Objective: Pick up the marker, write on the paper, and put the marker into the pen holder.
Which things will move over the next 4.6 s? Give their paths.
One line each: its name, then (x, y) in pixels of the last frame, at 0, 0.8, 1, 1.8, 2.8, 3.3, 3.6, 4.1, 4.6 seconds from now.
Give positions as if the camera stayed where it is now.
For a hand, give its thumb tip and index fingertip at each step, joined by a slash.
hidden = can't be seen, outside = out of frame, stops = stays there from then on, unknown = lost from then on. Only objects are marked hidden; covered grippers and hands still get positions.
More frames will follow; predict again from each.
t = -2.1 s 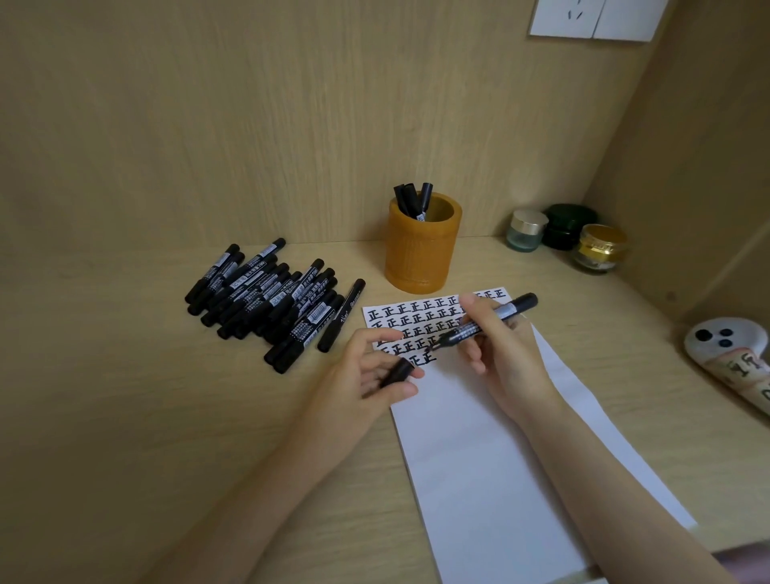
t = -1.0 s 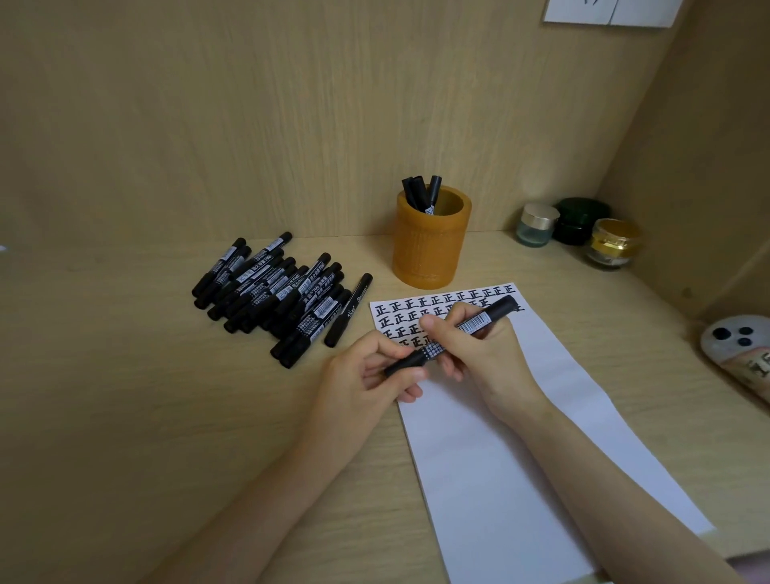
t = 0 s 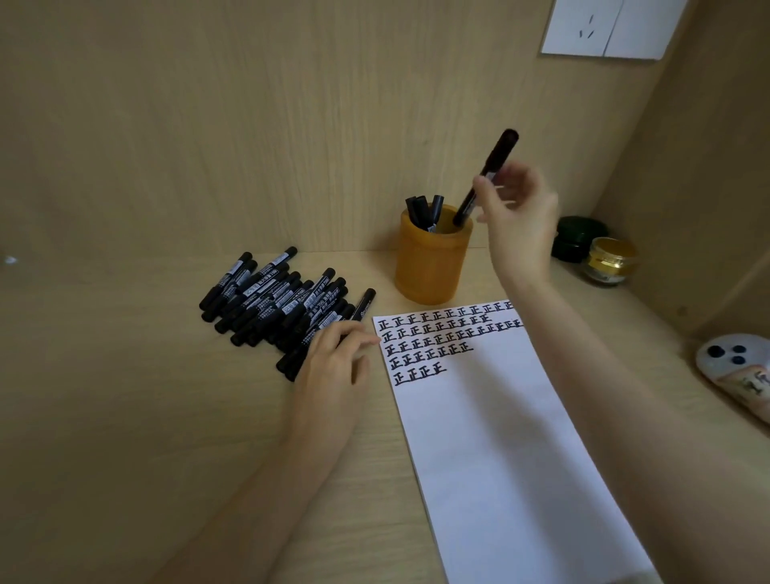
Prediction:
black marker: (359, 313) (360, 311) (395, 305) (425, 335) (502, 335) (500, 339) stops
left hand: (363, 353)/(377, 337) (341, 336)/(350, 310) (359, 335)/(368, 307) (405, 353)/(411, 378) (451, 435)/(446, 416) stops
right hand: (481, 176)/(487, 167) (461, 229)/(455, 234) (414, 280)/(408, 308) (398, 333)/(407, 365) (467, 320)/(493, 343) (469, 327)/(486, 345) (474, 328)/(489, 345) (475, 335)/(484, 345) (477, 331)/(492, 346)

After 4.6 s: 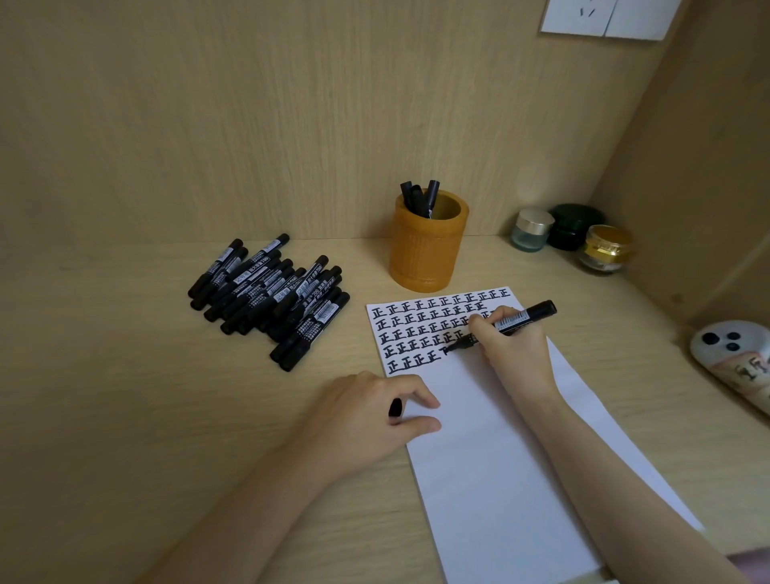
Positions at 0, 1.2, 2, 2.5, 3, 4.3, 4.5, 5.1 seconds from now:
black marker: (502, 326) (506, 327) (479, 327) (448, 347) (441, 340) (478, 168) (461, 165) (431, 194)
black marker: (315, 331) (315, 331) (315, 331) (315, 331) (315, 331) (315, 331) (325, 316) (327, 325)
left hand: (445, 422)/(438, 403) (444, 422)/(440, 404) (423, 392)/(419, 348) (426, 387)/(417, 352) (415, 367)/(398, 362) (337, 340)/(347, 320) (329, 342)/(339, 320) (319, 348)/(330, 320)
right hand: (472, 318)/(487, 334) (478, 323)/(489, 334) (446, 318)/(465, 338) (423, 340)/(432, 356) (436, 328)/(442, 337) (468, 175)/(478, 166) (454, 164)/(464, 163) (448, 197)/(451, 210)

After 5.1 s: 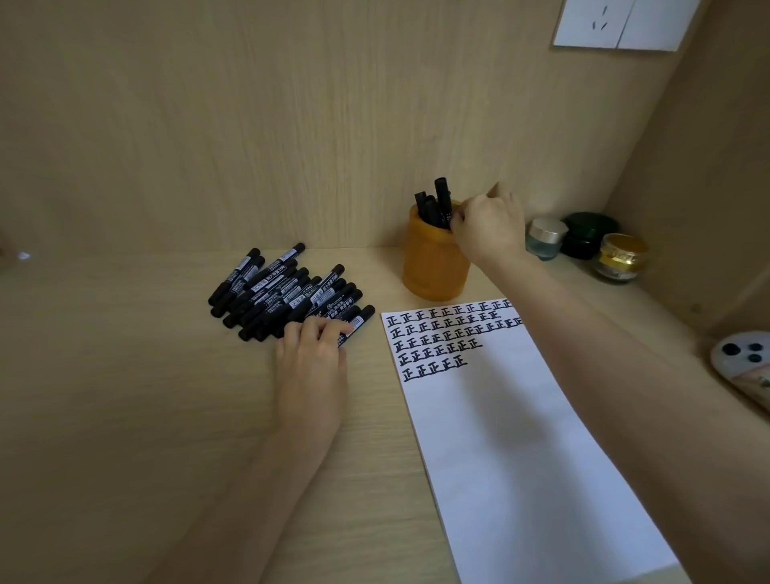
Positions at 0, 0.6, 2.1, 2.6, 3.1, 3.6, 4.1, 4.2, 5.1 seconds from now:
black marker: (344, 334) (357, 318) (435, 343) (517, 323) (529, 332) stops
left hand: (334, 355)/(345, 328) (353, 330)/(359, 304) (429, 354)/(432, 363) (451, 418)/(431, 411) (457, 425)/(432, 418) stops
right hand: (461, 207)/(464, 219) (453, 200)/(458, 161) (422, 321)/(430, 361) (506, 311)/(489, 319) (492, 326)/(508, 337) (486, 323)/(500, 340) (489, 327)/(502, 342) stops

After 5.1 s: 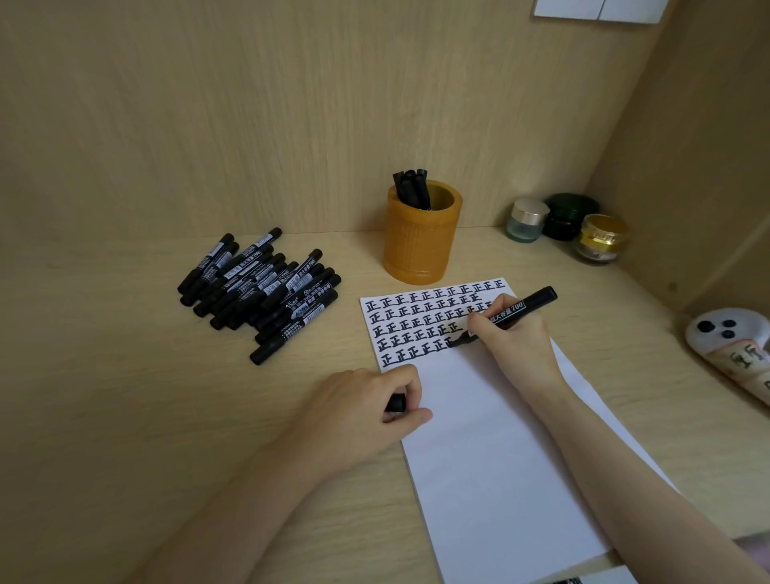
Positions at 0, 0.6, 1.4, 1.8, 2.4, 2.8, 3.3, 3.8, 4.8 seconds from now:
black marker: (504, 317) (510, 315) (507, 307) (464, 335) (443, 337) (424, 324) (450, 280) (455, 152) (448, 191)
black marker: (294, 326) (294, 326) (294, 326) (294, 326) (294, 326) (294, 326) (294, 326) (294, 326) (308, 318)
left hand: (439, 407)/(412, 404) (438, 408)/(411, 403) (416, 380)/(417, 351) (418, 376)/(404, 357) (418, 373)/(407, 361) (404, 347)/(403, 336) (381, 321)/(391, 323) (352, 329)/(362, 316) (303, 334)/(307, 306)
right hand: (470, 315)/(480, 326) (476, 314)/(489, 325) (485, 283)/(491, 312) (445, 314)/(474, 333) (430, 337)/(434, 336) (451, 304)/(464, 256) (440, 288)/(439, 273) (450, 146)/(467, 117) (453, 205)/(469, 159)

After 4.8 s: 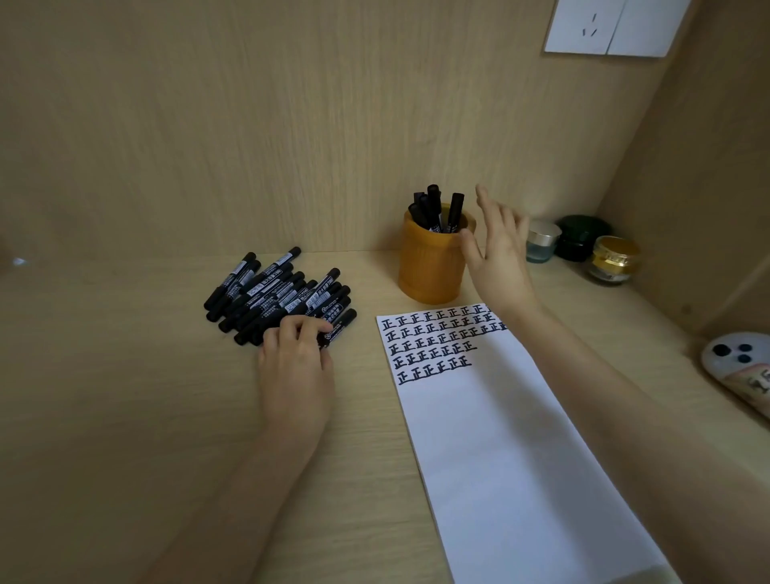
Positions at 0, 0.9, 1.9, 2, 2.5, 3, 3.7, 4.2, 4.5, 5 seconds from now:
black marker: (327, 336) (393, 335) (423, 343) (426, 344) (529, 326) stops
left hand: (321, 351)/(326, 324) (389, 343)/(391, 321) (412, 353)/(414, 380) (420, 355)/(419, 375) (455, 442)/(447, 420) stops
right hand: (467, 228)/(482, 186) (399, 313)/(402, 312) (404, 327)/(409, 366) (407, 327)/(414, 361) (503, 305)/(489, 315) (489, 316)/(500, 341) (491, 316)/(496, 343) (494, 325)/(503, 347) (494, 323)/(504, 346) (488, 318)/(494, 345)

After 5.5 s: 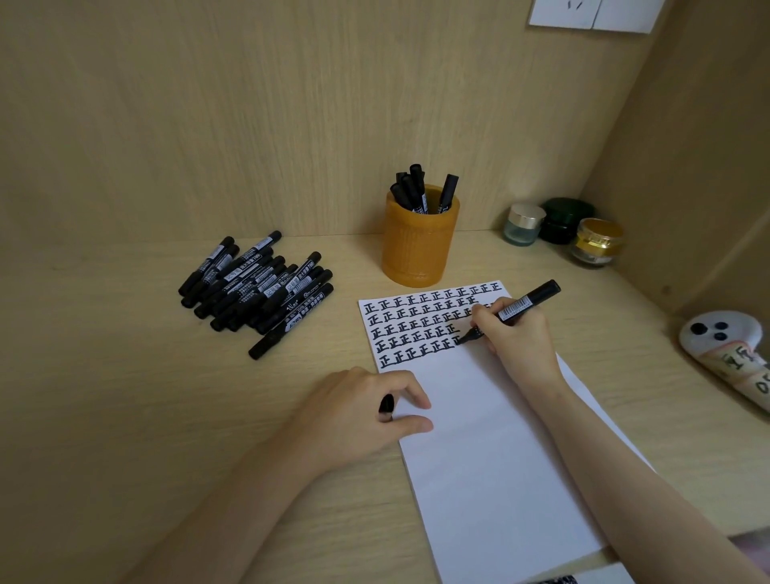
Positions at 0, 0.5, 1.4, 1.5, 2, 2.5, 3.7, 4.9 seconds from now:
black marker: (510, 312) (515, 309) (485, 324) (482, 325) (465, 339) (442, 346) (414, 339) (435, 201)
black marker: (291, 320) (291, 320) (291, 320) (291, 320) (291, 320) (291, 320) (291, 320) (309, 309)
left hand: (437, 422)/(430, 407) (436, 422)/(428, 405) (421, 382)/(400, 356) (422, 381)/(399, 355) (425, 383)/(400, 356) (420, 371)/(396, 356) (404, 342)/(384, 348) (304, 327)/(316, 298)
right hand: (473, 306)/(485, 329) (485, 310)/(492, 332) (459, 302)/(484, 331) (449, 305)/(480, 332) (437, 322)/(464, 340) (425, 348)/(432, 346) (424, 331)/(418, 317) (428, 190)/(437, 200)

